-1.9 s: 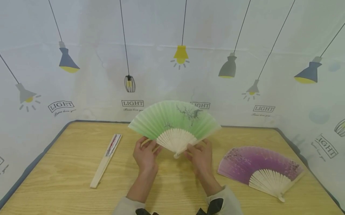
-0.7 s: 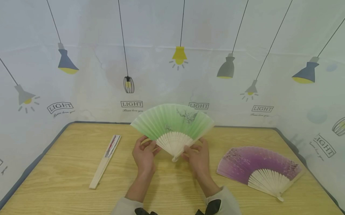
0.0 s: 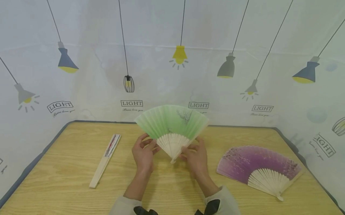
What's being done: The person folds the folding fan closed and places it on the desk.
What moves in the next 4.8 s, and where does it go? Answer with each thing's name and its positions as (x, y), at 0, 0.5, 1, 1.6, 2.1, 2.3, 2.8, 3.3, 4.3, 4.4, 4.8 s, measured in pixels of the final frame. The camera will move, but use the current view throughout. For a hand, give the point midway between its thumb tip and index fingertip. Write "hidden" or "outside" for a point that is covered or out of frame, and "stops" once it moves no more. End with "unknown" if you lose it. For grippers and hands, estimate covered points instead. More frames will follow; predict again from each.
green folding fan: (172, 129) (172, 130) (172, 130) (171, 131) (171, 132) (171, 132) (170, 134) (170, 134) stops
left hand: (155, 135) (156, 135) (156, 134) (157, 134) (158, 135) (158, 135) (159, 135) (160, 135) stops
right hand: (187, 139) (186, 139) (184, 139) (182, 139) (181, 140) (181, 140) (178, 141) (177, 142) (175, 142) stops

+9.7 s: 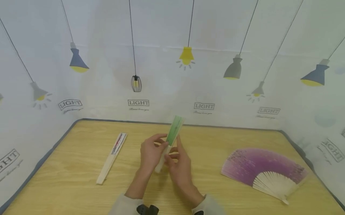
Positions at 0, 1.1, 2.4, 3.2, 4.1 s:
green folding fan: (171, 140) (140, 150) (135, 154) stops
left hand: (168, 137) (139, 149) (133, 154) (158, 139) (222, 170)
right hand: (172, 143) (141, 155) (140, 157) (170, 143) (266, 156)

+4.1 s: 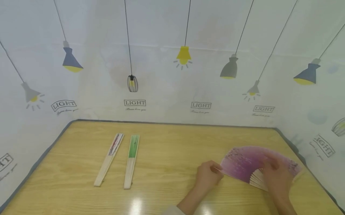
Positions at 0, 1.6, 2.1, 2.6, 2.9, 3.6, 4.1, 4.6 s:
purple folding fan: (259, 165) (261, 166) (257, 157) (253, 148) (239, 146) (213, 133) (200, 133) (199, 133)
left hand: (219, 168) (221, 173) (220, 172) (213, 162) (206, 155) (185, 146) (173, 143) (171, 142)
right hand: (261, 153) (286, 175) unknown

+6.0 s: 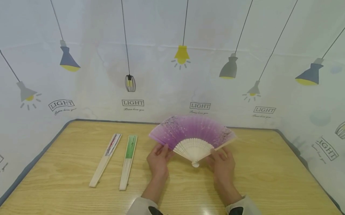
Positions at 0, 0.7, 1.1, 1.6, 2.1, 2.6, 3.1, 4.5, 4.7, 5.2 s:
purple folding fan: (193, 137) (192, 138) (193, 139) (192, 139) (192, 141) (190, 142) (190, 144) (188, 147) stops
right hand: (215, 145) (212, 144) (212, 144) (212, 144) (212, 144) (209, 144) (207, 145) (202, 145) (200, 146) (199, 146)

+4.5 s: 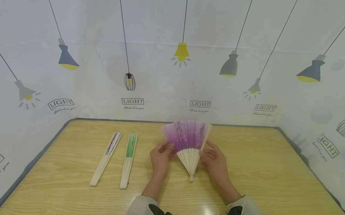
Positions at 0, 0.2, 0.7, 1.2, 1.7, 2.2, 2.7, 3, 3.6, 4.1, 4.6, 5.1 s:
purple folding fan: (188, 145) (188, 146) (188, 147) (187, 147) (186, 148) (186, 149) (186, 150) stops
left hand: (173, 141) (174, 141) (175, 141) (176, 142) (176, 142) (177, 142) (178, 143) (179, 143) (180, 143) (181, 144) stops
right hand: (202, 144) (201, 144) (199, 145) (198, 145) (196, 146) (195, 147) (194, 148) stops

